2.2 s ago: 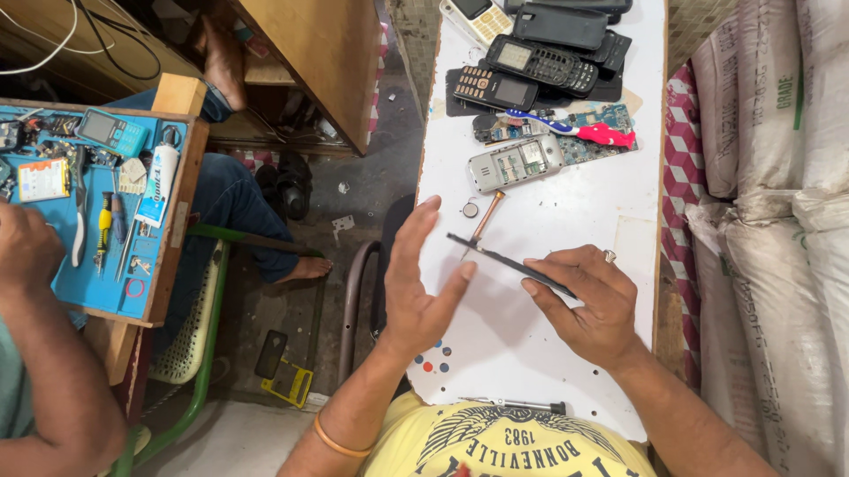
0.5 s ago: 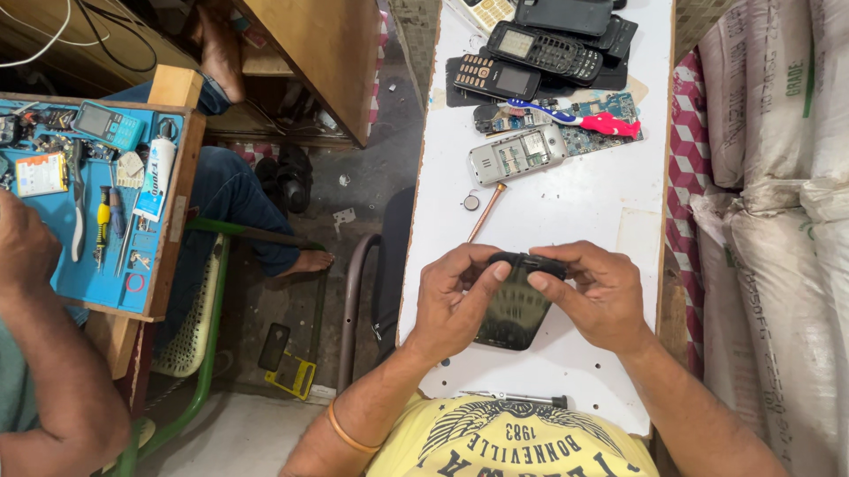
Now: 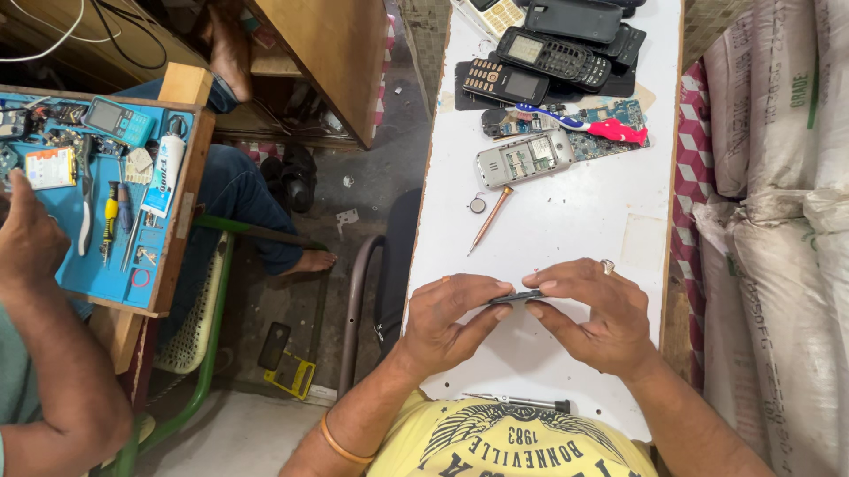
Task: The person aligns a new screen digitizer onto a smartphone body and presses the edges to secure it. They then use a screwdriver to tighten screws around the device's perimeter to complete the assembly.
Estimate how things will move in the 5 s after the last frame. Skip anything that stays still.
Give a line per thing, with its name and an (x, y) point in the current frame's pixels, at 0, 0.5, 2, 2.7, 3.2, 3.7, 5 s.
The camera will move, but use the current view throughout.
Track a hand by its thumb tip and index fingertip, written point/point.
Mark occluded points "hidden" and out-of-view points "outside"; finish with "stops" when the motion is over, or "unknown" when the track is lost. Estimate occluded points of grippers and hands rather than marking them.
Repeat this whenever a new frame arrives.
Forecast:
black Samsung smartphone: (515, 298) (518, 285) (496, 261) (489, 279) (496, 282) (493, 277) (509, 277)
silver screwdriver with black cap: (523, 401) (523, 401) hidden (558, 350) (583, 343) (664, 287) (589, 259)
left hand: (508, 314)/(505, 290) (505, 298)/(498, 271) (483, 272)/(475, 228) (475, 286)/(473, 254) (482, 284)/(496, 251) (484, 280)/(485, 246) (493, 282)/(486, 257)
right hand: (529, 309)/(544, 285) (525, 293)/(539, 261) (529, 384)/(534, 369) (578, 357)/(574, 334) (583, 344)/(586, 331) (629, 272)/(616, 251) (554, 255)/(549, 242)

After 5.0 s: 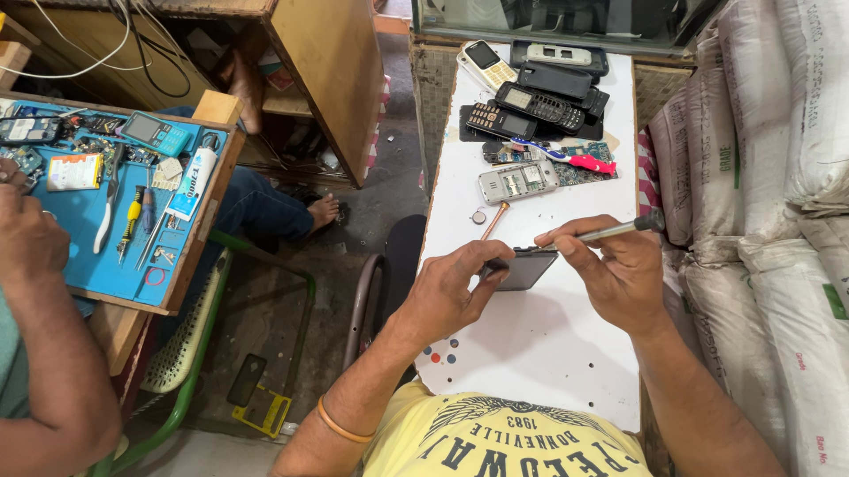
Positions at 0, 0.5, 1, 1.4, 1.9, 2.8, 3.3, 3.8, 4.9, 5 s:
black Samsung smartphone: (521, 269) (522, 270) (512, 289) (513, 297) (509, 303) (499, 319) (500, 325) (506, 329) (511, 323) (511, 322)
silver screwdriver with black cap: (597, 235) (606, 226) (601, 270) (583, 282) (582, 291) (591, 303) (595, 304) (601, 310) (617, 298) (614, 288)
left hand: (505, 276)/(504, 249) (506, 276)/(508, 245) (494, 260)/(497, 229) (499, 267)/(503, 238) (499, 270)/(506, 242) (503, 278)/(512, 260) (513, 285)/(517, 266) stops
right hand: (563, 243)/(556, 236) (574, 232)/(564, 230) (569, 263)/(563, 250) (553, 274)/(550, 258) (552, 283)/(551, 271) (559, 294)/(552, 281) (560, 296)/(550, 285) (573, 299)/(562, 293) (591, 284)/(581, 271) (591, 276)/(578, 264)

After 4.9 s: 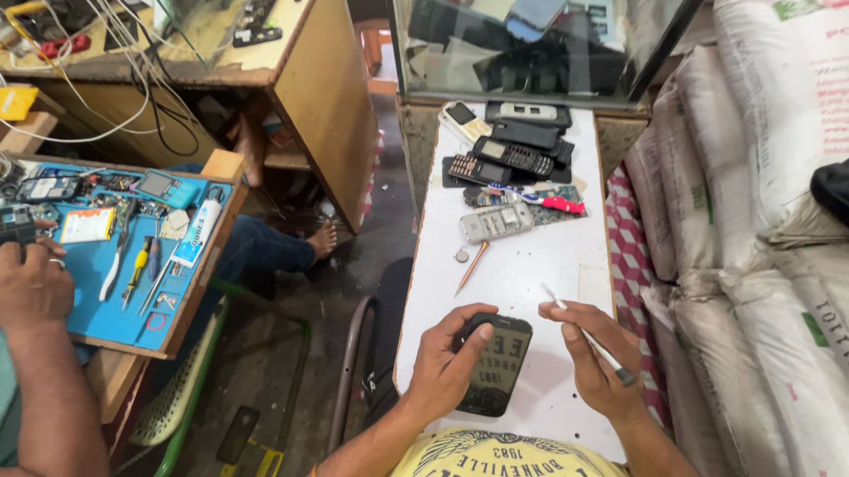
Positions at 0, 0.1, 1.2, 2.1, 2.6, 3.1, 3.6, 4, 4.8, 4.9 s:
black Samsung smartphone: (492, 364) (491, 363) (495, 272) (481, 269) stops
silver screwdriver with black cap: (588, 337) (586, 327) (571, 335) (533, 357) (536, 350) (526, 355) (539, 350) (540, 348) (563, 330) (554, 346)
left hand: (491, 330)/(497, 314) (494, 329)/(499, 312) (481, 295)/(488, 292) (467, 291)/(476, 285) stops
right hand: (564, 324)/(553, 311) (564, 316)/(552, 305) (550, 322)/(542, 310) (514, 347)/(510, 331) (520, 342)/(516, 324) (510, 346)/(505, 329) (521, 345)/(515, 328) (519, 342)/(512, 330) (538, 324)/(541, 312) (530, 338)/(527, 327)

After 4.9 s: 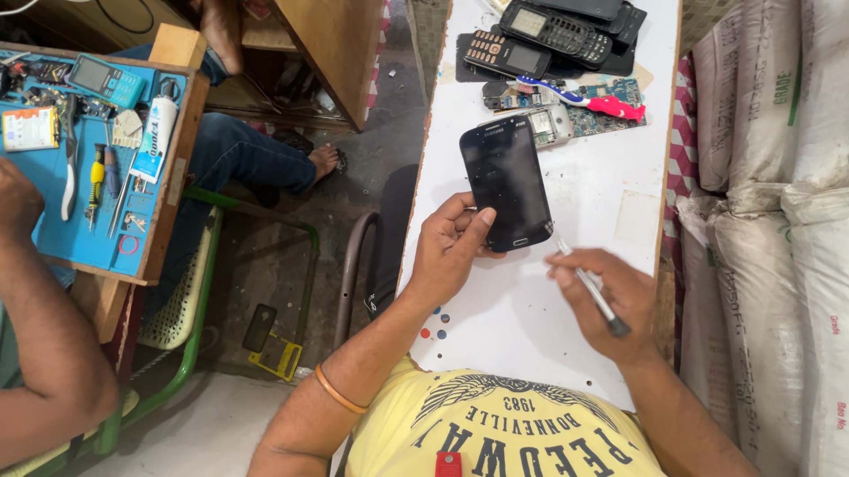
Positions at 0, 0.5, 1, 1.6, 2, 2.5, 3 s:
black Samsung smartphone: (505, 184) (499, 180) (503, 184) (508, 188) (509, 185) (505, 182) (523, 193)
silver screwdriver with black cap: (588, 282) (577, 281) (578, 280) (577, 284) (762, 375) (688, 312) (629, 261)
left hand: (488, 213)/(498, 202) (500, 229)/(493, 201) (501, 234)/(495, 202) (501, 235)/(498, 202) (499, 232)/(497, 196) (494, 225)/(494, 191) (501, 243)/(504, 200)
right hand: (560, 271)/(557, 258) (556, 272)/(552, 256) (555, 269)/(549, 257) (557, 272)/(550, 262) (665, 283)/(648, 272) (697, 334)/(672, 317) (599, 242)/(586, 232)

